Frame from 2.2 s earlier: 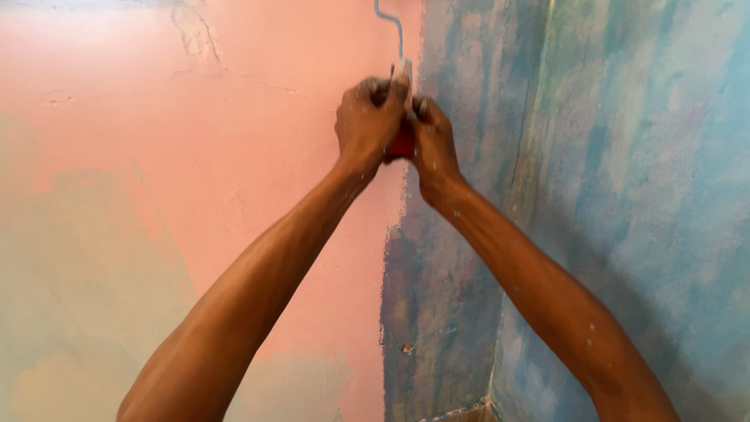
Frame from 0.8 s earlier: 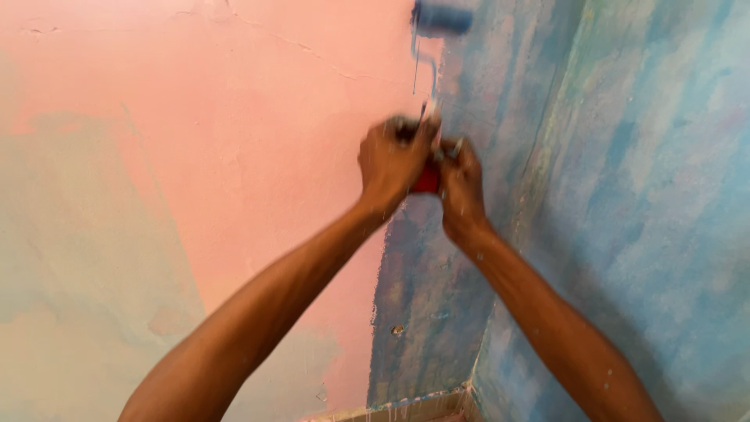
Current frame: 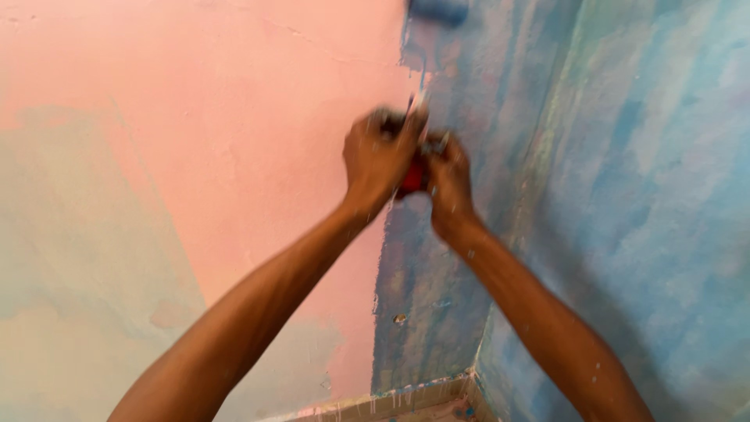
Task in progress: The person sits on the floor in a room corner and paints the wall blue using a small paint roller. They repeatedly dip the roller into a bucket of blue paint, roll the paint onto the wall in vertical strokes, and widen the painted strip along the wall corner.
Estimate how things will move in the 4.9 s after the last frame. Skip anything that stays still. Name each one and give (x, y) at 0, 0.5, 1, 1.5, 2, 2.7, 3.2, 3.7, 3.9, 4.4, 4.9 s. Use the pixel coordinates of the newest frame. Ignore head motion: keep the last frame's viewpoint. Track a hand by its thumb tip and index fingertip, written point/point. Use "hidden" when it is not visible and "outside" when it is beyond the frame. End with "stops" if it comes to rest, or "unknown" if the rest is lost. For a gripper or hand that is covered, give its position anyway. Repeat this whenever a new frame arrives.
small paint roller with red handle: (422, 88) (406, 193) (395, 246) (394, 272) (410, 358) (409, 366) (413, 361) (390, 373) (398, 373) outside outside
left hand: (424, 111)/(412, 139) (412, 211)/(401, 232) (401, 263)/(393, 278) (394, 296)/(388, 306) (359, 367)/(374, 329) (246, 147)/(220, 106) (366, 173)/(336, 194) (426, 75)/(390, 87) (419, 164)/(378, 177) outside outside
right hand: (425, 145)/(417, 142) (409, 235)/(406, 236) (400, 285)/(399, 280) (396, 315)/(396, 305) (406, 397)/(407, 384) (393, 383)/(394, 367) (401, 395)/(403, 378) (388, 378)/(391, 363) (392, 392)/(395, 375) outside outside

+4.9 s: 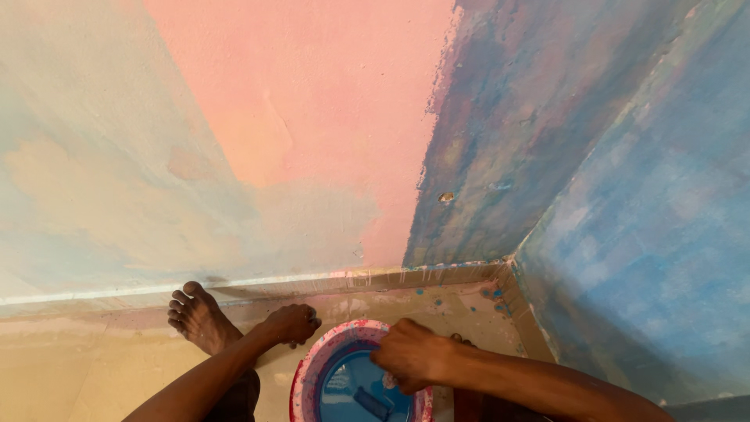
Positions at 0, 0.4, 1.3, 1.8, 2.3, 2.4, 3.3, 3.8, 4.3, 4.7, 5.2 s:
small paint roller with red handle: (389, 387) (379, 370) (420, 370) (426, 364) (424, 350) (427, 329) (461, 258) (439, 236) (420, 181) (420, 180) (412, 213)
left hand: (329, 320)/(313, 335) (340, 308)/(328, 328) (339, 324)/(339, 339) (337, 326)/(341, 338) (337, 322)/(338, 335) (339, 319)/(340, 330) (401, 255)/(403, 233) (405, 248)/(401, 247) (422, 212)/(412, 207) (420, 212)/(411, 204) (415, 236)/(405, 224)
right hand: (406, 382)/(397, 366) (420, 370)/(398, 349) (478, 374)/(466, 355) (476, 370)/(468, 349) (463, 362)/(458, 341) (455, 347)/(452, 326) (452, 295)/(449, 284) (428, 274)/(429, 257) (407, 231)/(410, 215) (407, 231)/(410, 214) (405, 258)/(408, 235)

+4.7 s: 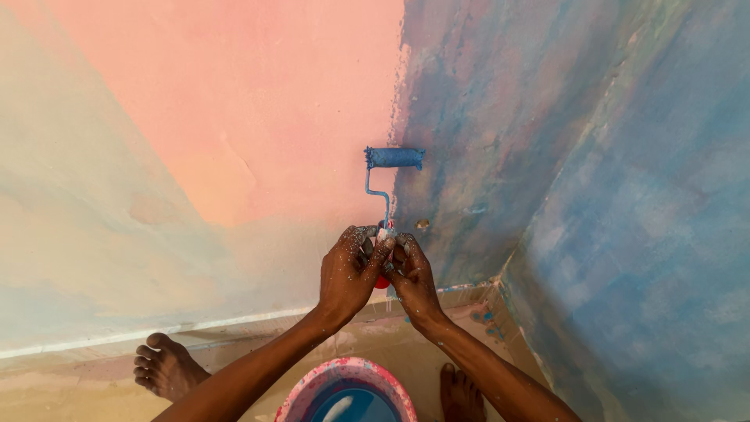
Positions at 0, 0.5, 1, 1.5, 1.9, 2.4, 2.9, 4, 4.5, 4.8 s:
small paint roller with red handle: (388, 211) (384, 244) (428, 276) (428, 280) (453, 273) (479, 279) (458, 285) (435, 291) (425, 286) (406, 318)
pink paint bucket: (346, 399) (346, 399) (346, 399) (346, 399) (346, 399) (346, 399) (346, 399) (346, 399) outside (345, 416)
left hand: (388, 244)/(380, 236) (386, 269)/(376, 256) (351, 325)/(342, 314) (343, 319)/(327, 298) (322, 344)/(306, 342) (307, 330)/(291, 343) (332, 319)/(320, 330) (308, 340)/(296, 369) (342, 366)/(316, 369) (322, 331)/(317, 339)
right hand: (379, 264)/(381, 246) (381, 291)/(382, 267) (416, 316)/(421, 298) (416, 322)/(419, 305) (437, 318)/(442, 300) (466, 326)/(470, 304) (453, 334)/(456, 313) (423, 340)/(426, 319) (418, 341)/(419, 318) (418, 365)/(413, 344)

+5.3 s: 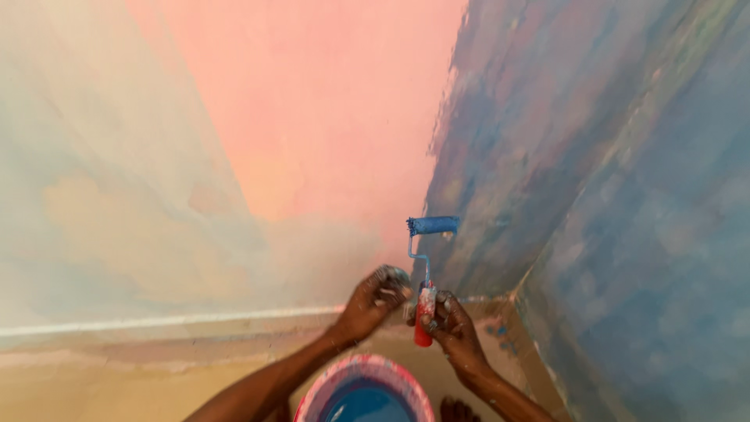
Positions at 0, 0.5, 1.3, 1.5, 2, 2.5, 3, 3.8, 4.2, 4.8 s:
small paint roller with red handle: (427, 274) (421, 217) (416, 211) (406, 275) (439, 272) (438, 265) (458, 258) (422, 222) (405, 218) (480, 268)
pink paint bucket: (367, 397) (367, 397) (367, 397) (367, 397) outside (361, 421) (356, 389) (360, 395) (361, 392) (372, 405)
left hand: (407, 293)/(405, 286) (423, 235)/(417, 233) (410, 243)/(406, 233) (411, 286)/(406, 277) (356, 369)/(343, 359) (359, 351)/(347, 345) (358, 331)/(347, 326) (311, 346)/(301, 326) (322, 330)/(316, 306) (327, 364)/(320, 337)
right hand: (424, 320)/(423, 298) (411, 267)/(416, 240) (407, 258)/(409, 239) (401, 293)/(401, 280) (436, 315)/(436, 298) (441, 319)/(440, 298) (462, 325)/(457, 293) (428, 285)/(425, 259) (413, 286)/(409, 260) (473, 336)/(472, 298)

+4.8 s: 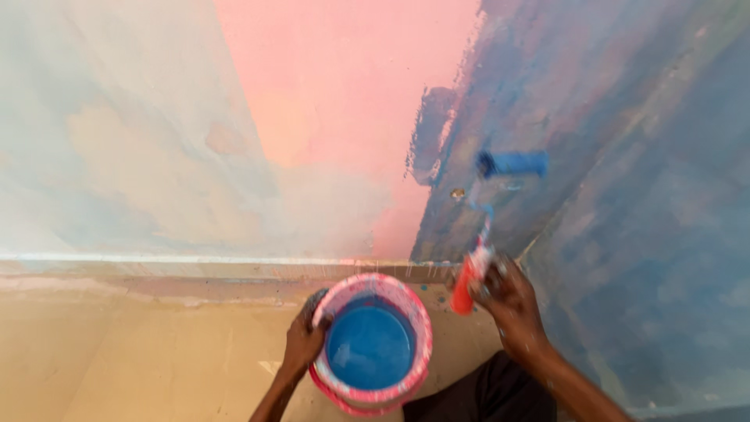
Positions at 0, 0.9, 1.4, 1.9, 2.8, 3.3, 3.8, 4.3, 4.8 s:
small paint roller with red handle: (486, 227) (471, 290) (412, 364) (393, 376) (387, 362) (437, 353) (444, 369) (437, 376) (424, 350)
pink paint bucket: (370, 343) (374, 359) (385, 328) stops
left hand: (331, 307)/(326, 282) (336, 349)/(324, 323) (325, 339)/(318, 313) (315, 322)/(314, 317) (321, 330)/(335, 333) (326, 328)/(340, 330) (330, 338)/(335, 329) (322, 350)/(318, 336) (348, 313)/(350, 305)
right hand: (471, 289)/(475, 256) (467, 345)/(470, 315) (472, 378)/(453, 350) (426, 372)/(419, 359) (409, 364)/(409, 351) (512, 393)/(488, 351) (493, 399)/(488, 368) (488, 398)/(485, 368) (451, 354)/(453, 328)

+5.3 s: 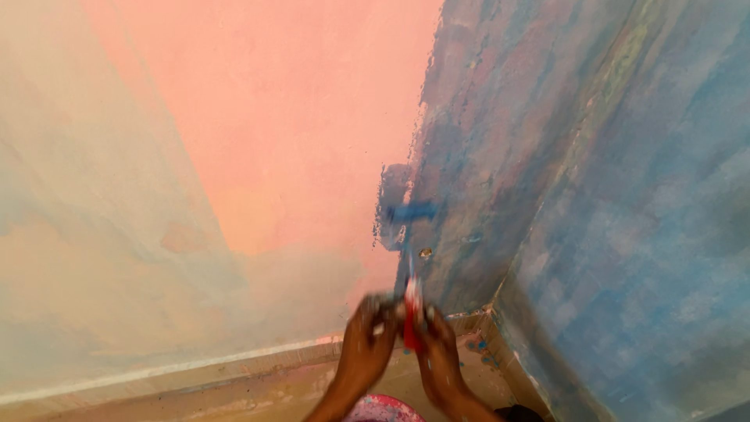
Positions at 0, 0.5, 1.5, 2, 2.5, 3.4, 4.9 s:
small paint roller with red handle: (411, 267) (405, 168) (393, 247) (396, 192) (412, 145) (400, 264) (389, 301)
left hand: (398, 312)/(397, 301) (408, 197)/(400, 195) (399, 267)/(401, 269) (402, 219)/(399, 232) (416, 180)/(410, 195) (403, 283)/(396, 290) (393, 317)/(379, 324)
right hand: (419, 313)/(410, 303) (402, 225)/(394, 212) (394, 288)/(393, 279) (399, 246)/(399, 236) (414, 210)/(416, 204) (401, 311)/(405, 296) (385, 337)/(388, 321)

